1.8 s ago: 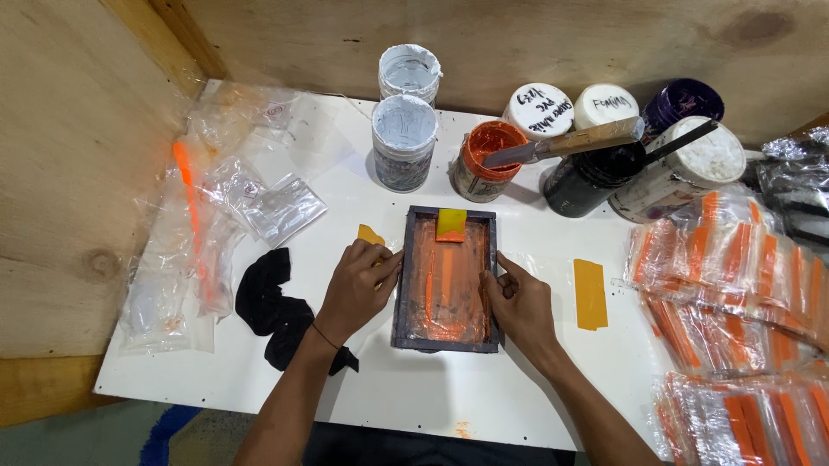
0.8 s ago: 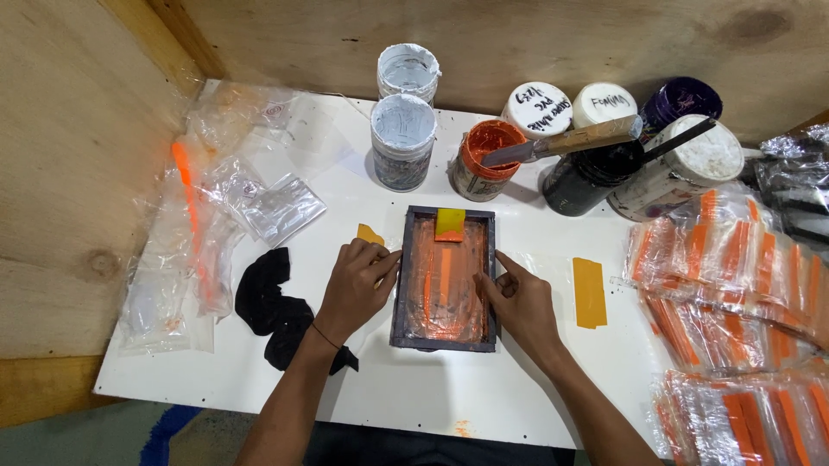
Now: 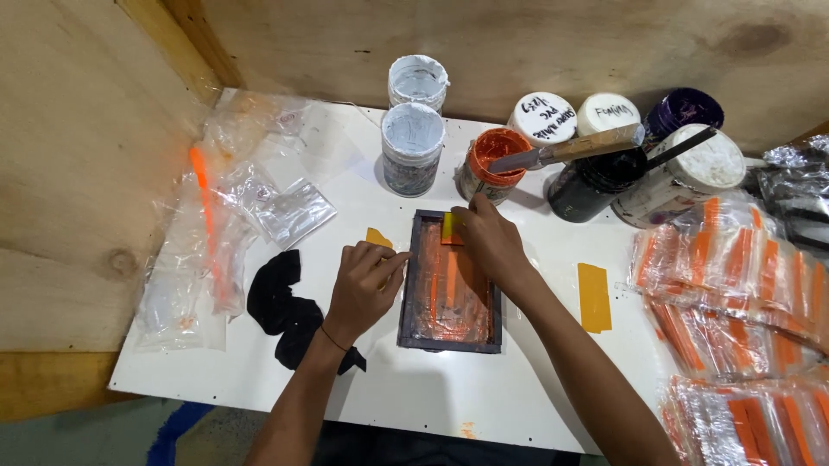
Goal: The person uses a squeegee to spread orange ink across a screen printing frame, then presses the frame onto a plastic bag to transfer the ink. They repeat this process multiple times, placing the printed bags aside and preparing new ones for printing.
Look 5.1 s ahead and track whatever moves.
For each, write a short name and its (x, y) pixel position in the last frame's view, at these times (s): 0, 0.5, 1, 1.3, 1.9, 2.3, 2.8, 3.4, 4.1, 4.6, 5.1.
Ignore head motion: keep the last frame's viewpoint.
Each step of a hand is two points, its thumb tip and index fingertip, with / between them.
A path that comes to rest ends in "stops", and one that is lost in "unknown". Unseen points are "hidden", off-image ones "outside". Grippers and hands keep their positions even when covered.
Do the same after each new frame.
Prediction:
small yellow squeegee: (453, 229) (460, 239) (456, 252) (455, 262) (452, 290) (450, 310) (462, 270) (459, 226) stops
left hand: (400, 264)/(410, 256) (444, 329)/(450, 322) (453, 350)/(466, 342) (455, 351)/(465, 343) (456, 352)/(465, 343) (458, 351)/(464, 345) (452, 351)/(465, 348) (455, 357)/(466, 348) (397, 276)/(405, 254) stops
right hand: (458, 229)/(453, 214) (453, 248)/(461, 244) (462, 261)/(453, 251) (456, 270)/(452, 261) (455, 308)/(450, 295) (458, 330)/(450, 313) (455, 287)/(458, 275) (482, 234)/(488, 211) (490, 263)/(499, 240) stops

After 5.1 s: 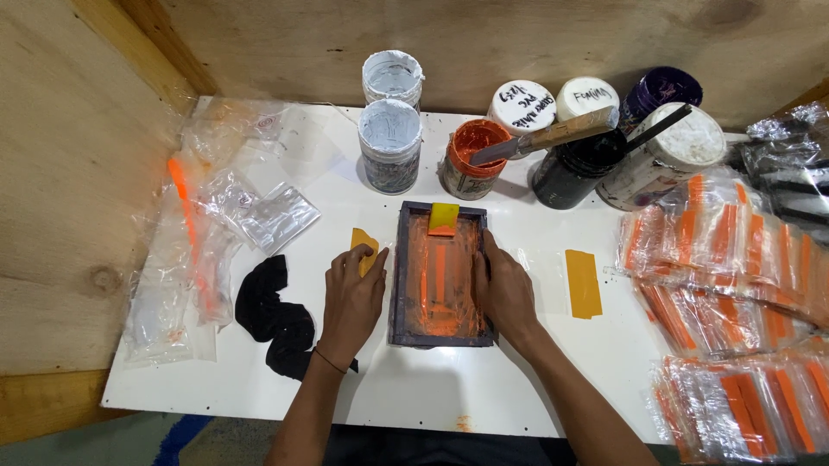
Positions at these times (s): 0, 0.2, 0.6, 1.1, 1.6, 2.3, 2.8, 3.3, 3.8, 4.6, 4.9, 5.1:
dark screen printing frame with orange-inked mesh: (442, 274) (442, 273) (441, 274) (492, 274) (482, 282) stops
small yellow squeegee: (443, 219) (443, 219) (443, 219) (496, 216) (480, 224) (481, 226) (481, 226) (481, 226) (481, 226) (478, 227) (481, 231) (482, 237)
left hand: (381, 273)/(388, 251) (380, 273)/(387, 251) (380, 273)/(387, 251) (381, 276)/(387, 253) (381, 277)/(387, 254) (381, 276)/(387, 253) (381, 277)/(387, 253) (381, 276)/(387, 254) (380, 275)/(385, 252) (381, 273)/(386, 249) (398, 287)/(411, 274) (468, 337)/(477, 331)
right hand: (478, 257)/(485, 233) (479, 257)/(486, 232) (480, 258)/(485, 232) (532, 258)/(538, 231) (521, 262)/(526, 235) (520, 261)/(526, 237) (519, 259)/(525, 235) (518, 259)/(525, 236) (517, 257)/(529, 236) (483, 225)/(479, 211) (483, 232)/(481, 219) (481, 244)/(482, 231)

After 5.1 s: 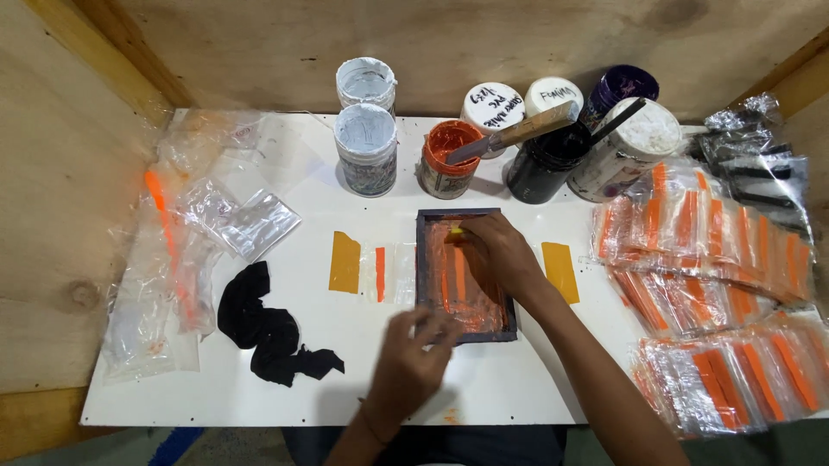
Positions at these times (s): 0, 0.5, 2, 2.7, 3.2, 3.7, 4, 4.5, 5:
small yellow squeegee: (459, 234) (456, 244) (460, 294) (469, 282) (454, 228) (457, 221) stops
left hand: (448, 331)/(456, 324) (463, 343)/(473, 333) (464, 344)/(473, 334) (461, 342)/(470, 338) (429, 324)/(437, 315) (360, 263)/(364, 248) stops
right hand: (459, 242)/(459, 229) (461, 252)/(457, 246) (470, 315)/(459, 294) (476, 293)/(456, 293) (472, 237)/(453, 218) (496, 240)/(499, 222) (488, 245)/(501, 226) stops

